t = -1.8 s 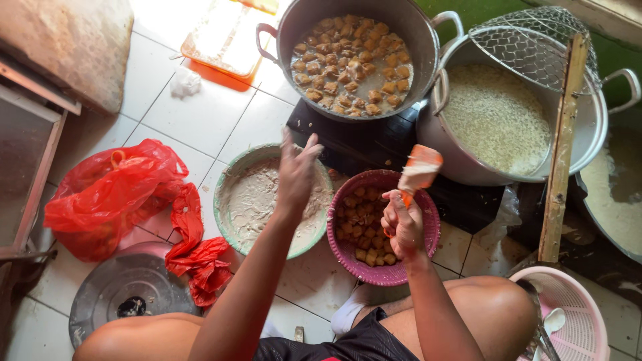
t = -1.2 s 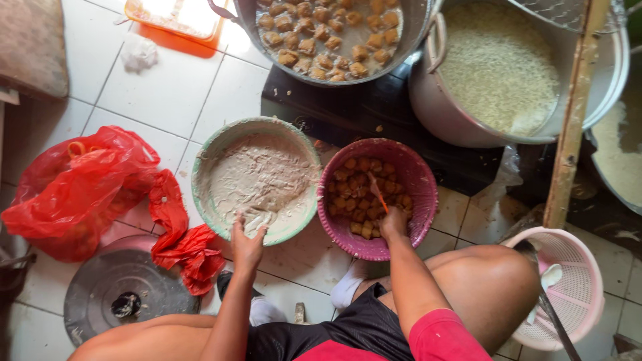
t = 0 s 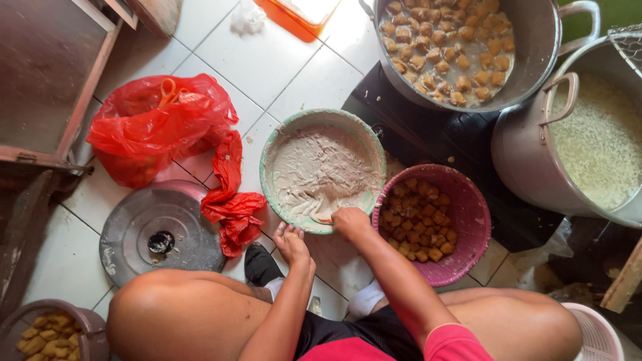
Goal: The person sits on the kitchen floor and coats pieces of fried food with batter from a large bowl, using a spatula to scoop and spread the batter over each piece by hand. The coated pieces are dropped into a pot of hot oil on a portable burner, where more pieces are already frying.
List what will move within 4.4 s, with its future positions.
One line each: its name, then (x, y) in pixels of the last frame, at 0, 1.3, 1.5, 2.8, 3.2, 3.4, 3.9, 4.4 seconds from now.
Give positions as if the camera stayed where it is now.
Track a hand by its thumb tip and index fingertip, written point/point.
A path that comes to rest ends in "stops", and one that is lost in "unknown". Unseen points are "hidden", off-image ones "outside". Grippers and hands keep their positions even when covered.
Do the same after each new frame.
orange spatula: (325, 221) (382, 200) (386, 198) (387, 212) (393, 210) (358, 229) (414, 207) (483, 192)
fried tofu piece: (290, 234) (362, 239) (363, 239) (350, 210) (330, 199) (345, 209) (327, 208) hidden
left hand: (284, 226)/(280, 217) (364, 248)/(368, 239) (359, 241)/(356, 227) (353, 224)/(346, 189) (338, 210)/(332, 190) (343, 214)/(332, 182) (335, 219)/(320, 195) (360, 150)/(350, 127)
right hand: (335, 221)/(336, 223) (372, 238)/(374, 233) (374, 239)/(375, 231) (398, 225)/(402, 215) (402, 226)/(405, 219) (382, 243)/(382, 232) (425, 222)/(400, 240) (471, 205)/(453, 202)

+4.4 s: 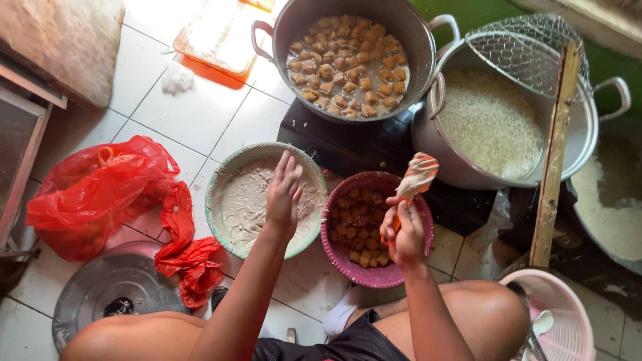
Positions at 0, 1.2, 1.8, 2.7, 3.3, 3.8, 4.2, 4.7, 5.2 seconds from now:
orange spatula: (411, 187) (374, 208) (284, 230) (294, 226) (312, 221) (319, 224) (320, 227) (302, 239) (312, 236)
fried tofu piece: hidden hidden (293, 282) (301, 253) (280, 222) (290, 219) (290, 227) (277, 223) (267, 227)
left hand: (295, 174)/(286, 155) (320, 238)/(326, 231) (286, 271)/(290, 268) (313, 254)/(311, 253) (284, 224)/(282, 229) (293, 245)/(289, 221) (297, 238)/(289, 221) (277, 235)/(273, 217) (274, 235)/(265, 220)
right hand: (405, 201)/(389, 201) (352, 215)/(361, 210) (300, 235)/(299, 231) (299, 249)/(302, 239) (328, 238)/(319, 238) (331, 236)/(330, 227) (339, 240)/(340, 226) (321, 251)/(322, 240) (329, 246)/(316, 261)

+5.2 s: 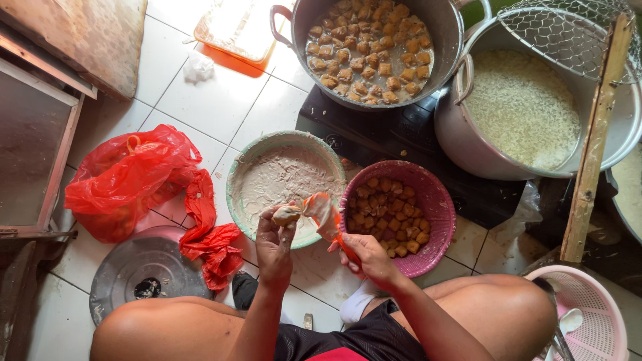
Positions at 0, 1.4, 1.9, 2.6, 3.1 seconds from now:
orange spatula: (330, 225) (415, 205) (401, 202) (348, 200) (315, 219)
fried tofu piece: hidden hidden hidden (328, 231) (315, 252)
left hand: (292, 223)/(283, 208) (309, 231)/(305, 222) (323, 260)/(323, 249) (333, 240)/(328, 224) (323, 248)/(311, 254)
right hand: (347, 235)/(333, 249) (389, 212)/(405, 220) (380, 206)/(391, 212) (332, 230)/(343, 230) (320, 219)/(318, 218)

